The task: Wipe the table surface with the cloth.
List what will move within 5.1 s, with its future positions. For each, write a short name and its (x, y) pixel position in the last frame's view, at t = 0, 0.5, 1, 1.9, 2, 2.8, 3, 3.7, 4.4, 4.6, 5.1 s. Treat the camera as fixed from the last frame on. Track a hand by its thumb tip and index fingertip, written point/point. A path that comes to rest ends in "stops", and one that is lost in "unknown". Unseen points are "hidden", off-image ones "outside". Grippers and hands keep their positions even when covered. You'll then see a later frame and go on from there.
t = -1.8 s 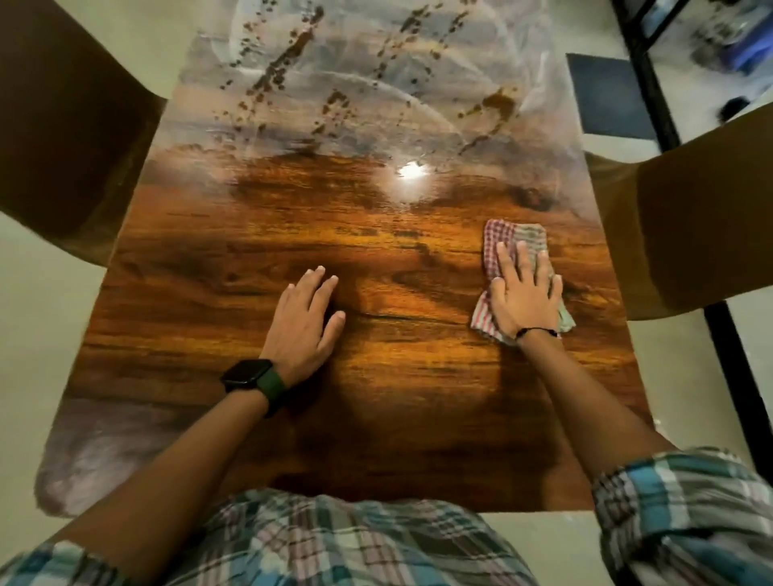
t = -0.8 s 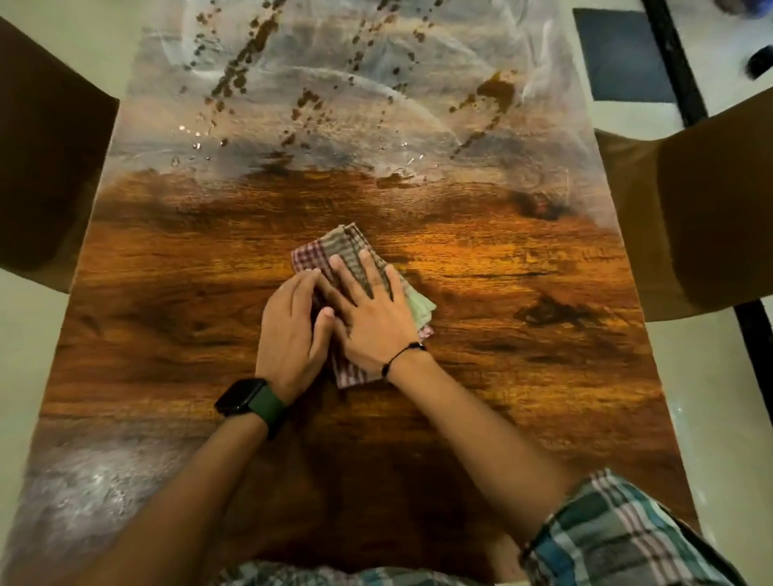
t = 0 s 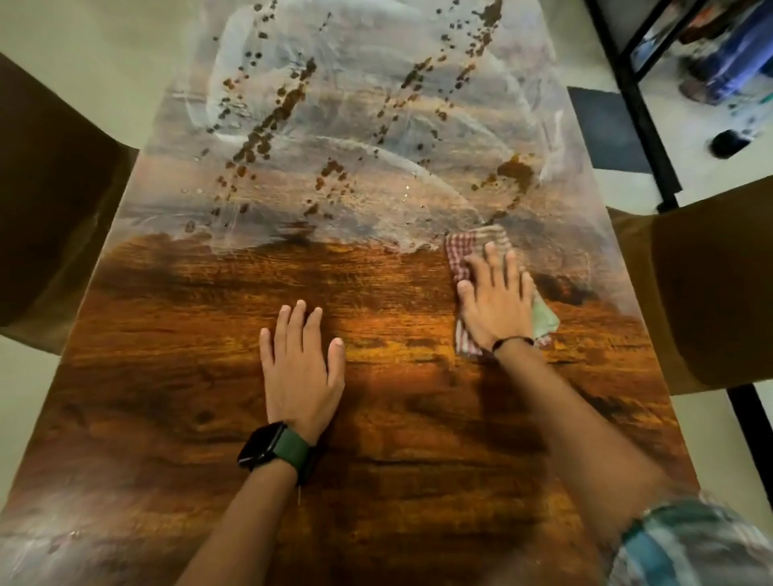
red checkered cloth: (495, 292) (543, 360) (594, 330) (588, 234) (596, 258) (572, 275) (568, 204) (504, 222) (451, 275) (463, 236) (424, 263)
left hand: (337, 337)/(316, 309) (394, 307)/(358, 286) (538, 268)/(521, 233) (545, 273)/(528, 233) (545, 274)/(528, 235) (493, 276)/(470, 256) (489, 274)/(465, 254) (492, 258)/(459, 218) (408, 263)/(373, 230) (409, 261)/(373, 230) (350, 262)/(315, 229)
right hand: (464, 279)/(469, 255) (506, 348)/(505, 325) (556, 317)/(551, 294) (561, 217)/(567, 191) (568, 240)/(576, 213) (545, 270)/(525, 238) (539, 191)/(539, 166) (473, 210)/(470, 181) (417, 275)/(395, 241) (429, 224)/(419, 194) (394, 255)/(379, 222)

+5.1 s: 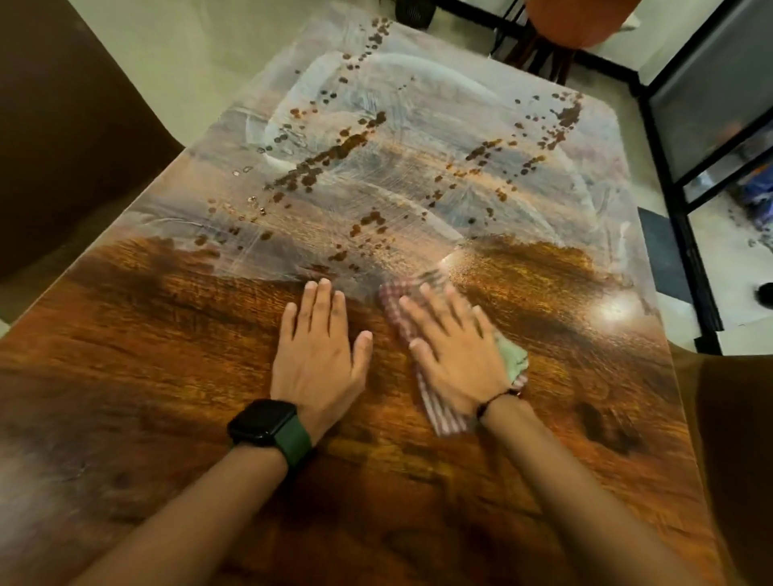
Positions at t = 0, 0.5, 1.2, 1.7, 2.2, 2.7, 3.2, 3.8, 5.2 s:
red checkered cloth: (449, 352) (385, 379) (372, 305) (302, 334) (269, 324) (212, 290) (186, 283) (195, 233) (217, 207)
left hand: (365, 330)/(336, 279) (317, 313)/(311, 289) (278, 324)/(280, 287) (213, 307)/(214, 286) (216, 307)/(209, 254) (203, 289)/(191, 239) (115, 250)/(83, 218) (113, 238)/(89, 213) (145, 254)/(129, 210)
right hand: (417, 332)/(409, 289) (332, 373)/(326, 321) (333, 273)/(357, 254) (275, 314)/(265, 275) (220, 312)/(214, 290) (179, 279)/(167, 239) (145, 272)/(124, 233) (154, 215)/(139, 184) (170, 185)/(187, 155)

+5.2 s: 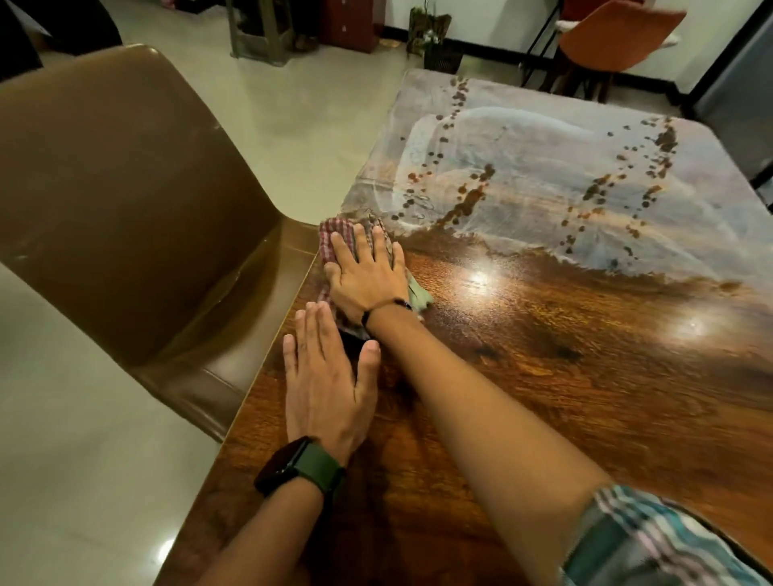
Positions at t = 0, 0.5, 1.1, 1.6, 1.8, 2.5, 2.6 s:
red checkered cloth: (367, 278) (395, 272) (448, 276) (524, 298) (530, 415) (666, 403) (744, 379)
left hand: (373, 343)/(320, 294) (392, 354)/(346, 299) (412, 365)/(386, 308) (399, 364)/(387, 312) (431, 343)/(404, 304) (527, 353)/(503, 308) (526, 354)/(501, 309)
right hand: (331, 263)/(337, 232) (364, 257)/(370, 226) (420, 254)/(427, 225) (493, 277)/(498, 248) (491, 383)/(480, 328) (635, 374)/(614, 329) (713, 341)/(709, 308)

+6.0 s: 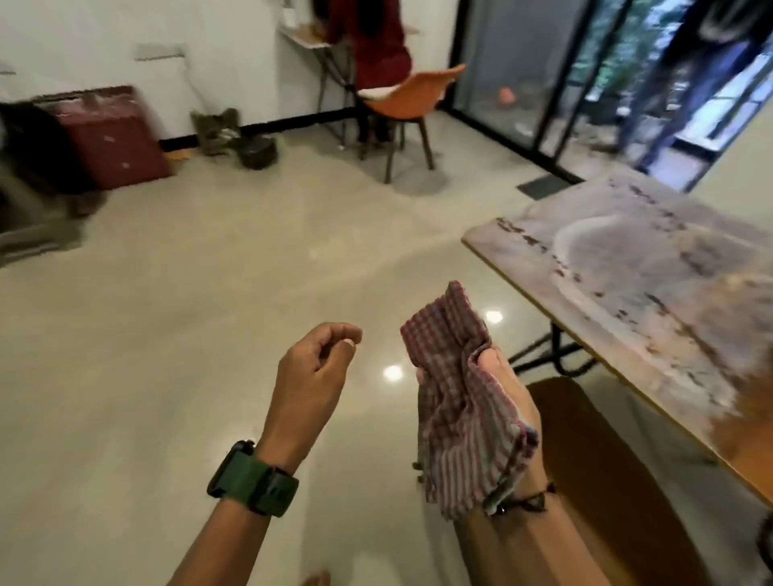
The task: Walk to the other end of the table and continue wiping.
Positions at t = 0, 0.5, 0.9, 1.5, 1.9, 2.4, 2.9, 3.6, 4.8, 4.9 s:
red checkered cloth: hidden hidden hidden (490, 246) (524, 231) (509, 224) (505, 239) (570, 264) (583, 300) (572, 294)
left hand: (349, 340)/(368, 333) (447, 227)/(462, 225) (512, 206)/(521, 208) (514, 202)/(522, 206) (514, 193)/(529, 194) (512, 197)/(526, 197) (513, 200)/(526, 199) (520, 227)/(531, 223) (523, 230)/(533, 222) (533, 238)/(545, 225)

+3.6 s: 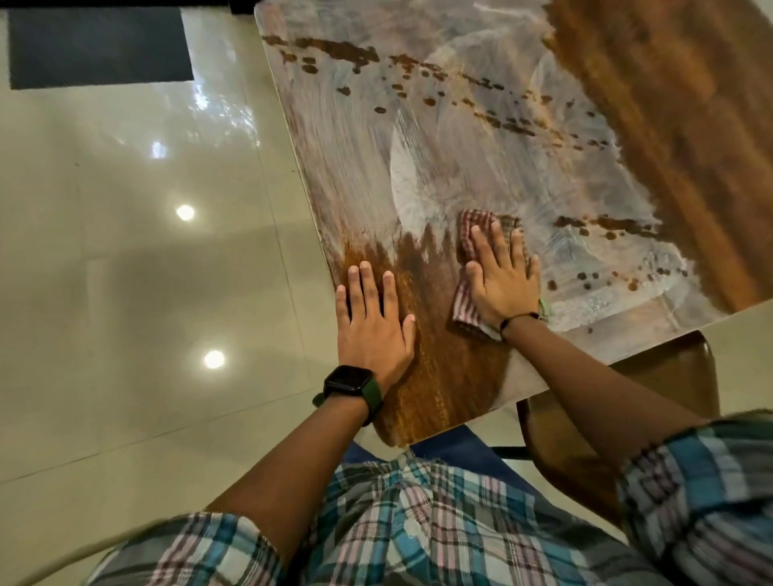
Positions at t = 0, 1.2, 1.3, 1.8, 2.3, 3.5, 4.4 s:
red checkered cloth: (495, 275) (562, 306) (551, 313) (618, 289) (603, 312) (623, 317) (626, 285)
left hand: (410, 311)/(382, 271) (416, 308)/(383, 268) (442, 304)/(411, 261) (480, 295)/(458, 255) (479, 297)/(455, 258) (545, 296)/(523, 259) (543, 295)/(523, 260)
right hand: (472, 263)/(479, 229) (543, 290)/(547, 256) (527, 299)/(537, 266) (600, 272)/(615, 247) (581, 294)/(594, 264) (605, 295)/(629, 278) (608, 264)/(627, 241)

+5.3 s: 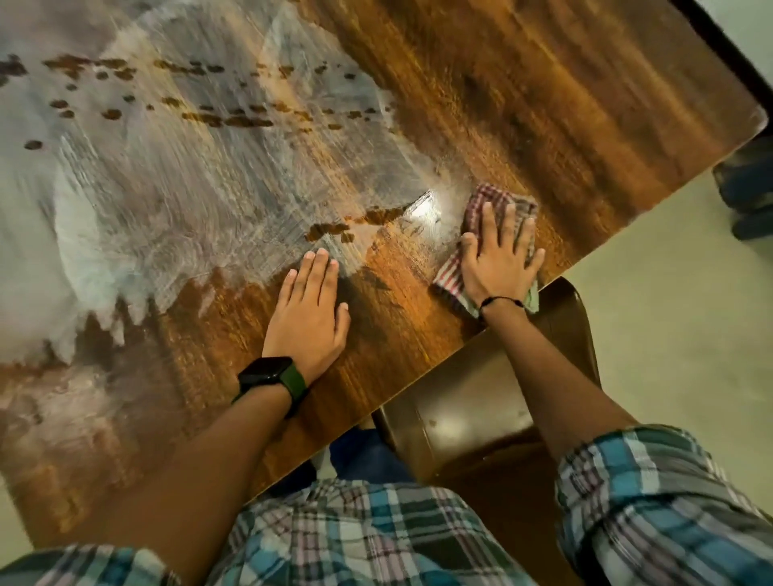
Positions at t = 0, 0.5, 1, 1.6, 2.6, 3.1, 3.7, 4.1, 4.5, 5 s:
red checkered cloth: (492, 253) (414, 312) (449, 175) (379, 204) (344, 270) (327, 199) (289, 180) (252, 251) (215, 345) (158, 292)
left hand: (345, 300)/(330, 259) (333, 296)/(325, 252) (334, 296)/(325, 275) (338, 308)/(329, 273) (309, 272)/(285, 235) (293, 271)/(264, 235) (258, 284)/(225, 247) (148, 289)/(110, 264) (123, 301)/(83, 276) (87, 324)/(42, 297)
right hand: (472, 237)/(491, 207) (378, 294)/(417, 262) (419, 157)/(445, 129) (343, 190)/(360, 154) (304, 276)/(304, 227) (288, 198)/(294, 160) (252, 189)/(263, 149) (200, 233)/(215, 222) (152, 349)/(126, 299) (91, 291)/(72, 236)

